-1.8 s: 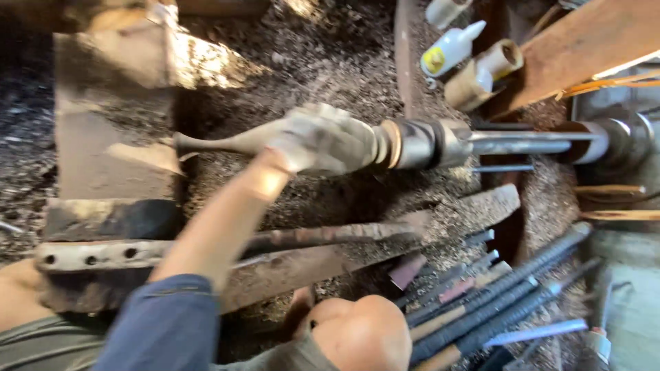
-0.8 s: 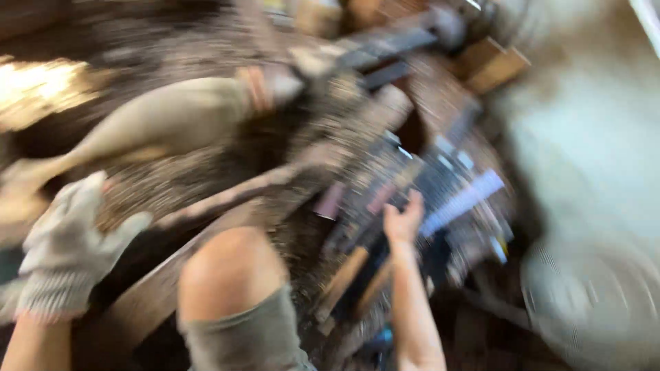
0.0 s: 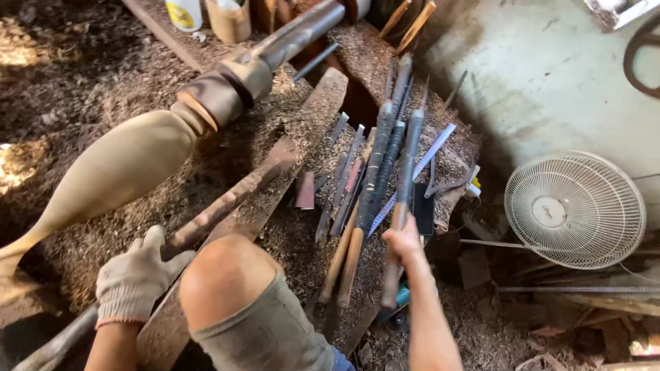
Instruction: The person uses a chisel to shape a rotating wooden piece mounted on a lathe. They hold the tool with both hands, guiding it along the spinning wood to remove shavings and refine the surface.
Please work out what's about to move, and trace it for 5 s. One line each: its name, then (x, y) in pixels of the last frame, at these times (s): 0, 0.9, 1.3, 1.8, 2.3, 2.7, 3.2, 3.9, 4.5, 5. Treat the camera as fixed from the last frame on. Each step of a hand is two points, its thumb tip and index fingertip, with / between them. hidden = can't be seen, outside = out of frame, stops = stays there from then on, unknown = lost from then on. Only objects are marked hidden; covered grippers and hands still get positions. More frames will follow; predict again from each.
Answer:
long turning chisel with black-wrapped handle: (408, 160) (443, 243) (331, 241) (285, 215) (276, 211) (280, 207) (279, 214) (269, 225) (290, 199) (291, 194)
left hand: (194, 255)/(156, 245) (197, 259)/(176, 250) (206, 241)/(185, 219) (237, 202)/(227, 185) (235, 199)/(223, 183) (237, 199)/(224, 189) (235, 200)/(227, 193) (236, 206)/(231, 190) (236, 185)/(232, 177) (239, 185)/(225, 178)
right hand: (385, 232)/(404, 209) (435, 261)/(423, 244) (359, 280)/(346, 240) (327, 235)/(299, 200) (306, 243)/(294, 202) (313, 233)/(298, 196) (311, 245)/(300, 202) (295, 265)/(292, 216) (335, 227)/(308, 188) (345, 223)/(313, 197)

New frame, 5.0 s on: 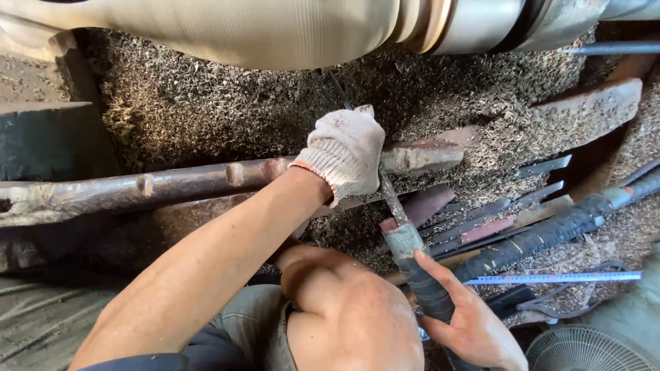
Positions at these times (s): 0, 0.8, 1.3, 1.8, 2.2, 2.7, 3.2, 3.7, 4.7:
long turning chisel with black-wrapped handle: (403, 240) (379, 244) (373, 245) (403, 235) (400, 236) (379, 245) (384, 252) (428, 238) (422, 237)
left hand: (364, 172)/(357, 139) (356, 171)/(357, 158) (358, 172)/(362, 150) (366, 165)/(364, 152) (367, 171)/(365, 156) (361, 179)/(363, 154) (366, 169)/(393, 120) (378, 164)/(374, 138) (382, 162)/(382, 148)
right hand: (420, 324)/(416, 254) (370, 322)/(390, 261) (357, 325)/(383, 261) (411, 310)/(415, 247) (405, 315)/(410, 249) (363, 320)/(386, 258) (377, 328)/(403, 265) (451, 323)/(442, 253) (432, 318)/(427, 263)

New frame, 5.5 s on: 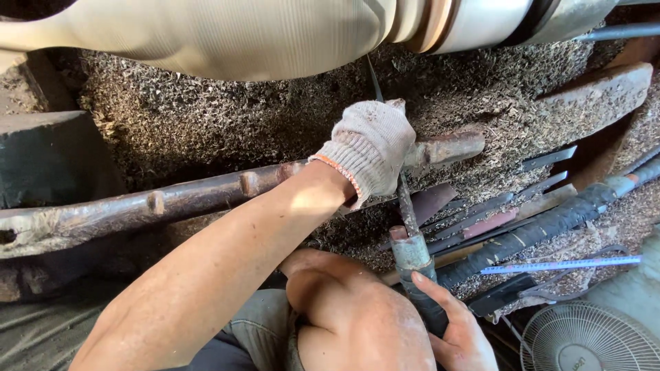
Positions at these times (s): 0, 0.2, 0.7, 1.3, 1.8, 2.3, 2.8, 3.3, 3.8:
long turning chisel with black-wrapped handle: (410, 253) (406, 252) (418, 252) (434, 240) (416, 244) (405, 248) (418, 248) (429, 245) (421, 247)
right hand: (410, 332)/(413, 280) (403, 331)/(411, 279) (427, 328)/(422, 279) (461, 320)/(448, 266) (423, 324)/(417, 272) (403, 325)/(406, 273) (428, 329)/(425, 281) (446, 327)/(432, 272) (431, 328)/(427, 281)

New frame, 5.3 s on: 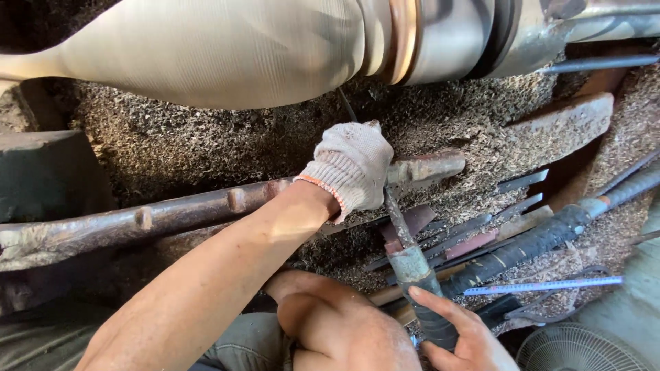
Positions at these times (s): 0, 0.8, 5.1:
left hand: (368, 189)/(367, 168) (366, 188)/(366, 169) (87, 360)/(103, 306)
right hand: (426, 345)/(413, 289) (381, 338)/(357, 297) unknown

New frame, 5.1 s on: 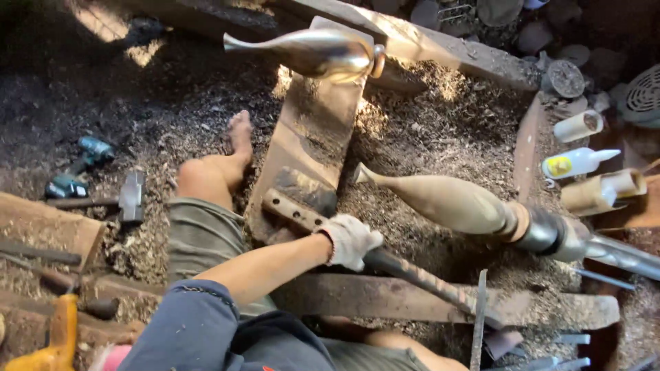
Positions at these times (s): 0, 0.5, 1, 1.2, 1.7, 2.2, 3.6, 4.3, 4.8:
long turning chisel with black-wrapped handle: hidden hidden outside outside (463, 350) (472, 328) (482, 323) (467, 323) (491, 329)
left hand: (360, 266)/(367, 247) (458, 207)/(464, 184) (434, 215)/(438, 167) (430, 245)/(446, 204) (450, 279)/(474, 263) (460, 279)/(465, 264) (467, 272)/(464, 261) (463, 274)/(461, 265) (471, 269)/(484, 247)

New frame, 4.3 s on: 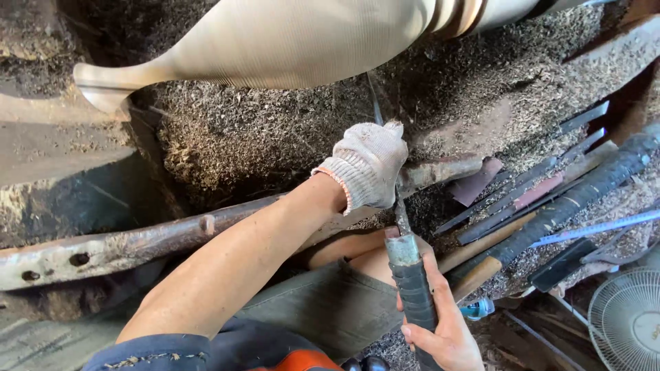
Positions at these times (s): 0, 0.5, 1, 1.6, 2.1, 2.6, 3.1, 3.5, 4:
long turning chisel with black-wrapped handle: (403, 250) (437, 246) (461, 227) (447, 234) (429, 240) (445, 234) (463, 224) (450, 231) (421, 240)
left hand: (385, 185)/(382, 168) (396, 172)/(413, 124) (406, 169)/(400, 144) (407, 168)/(402, 135) (401, 166)/(400, 135) (404, 162)/(401, 139) (409, 165)/(401, 150) (408, 166)/(400, 151) (393, 174)/(401, 138)
right hand: (404, 331)/(425, 254) (451, 334)/(459, 253) (494, 310)/(485, 235) (465, 314)/(467, 240) (435, 322)/(449, 253) (461, 313)/(464, 241) (494, 297)/(479, 224) (473, 305)/(469, 234) (432, 319)/(442, 249)

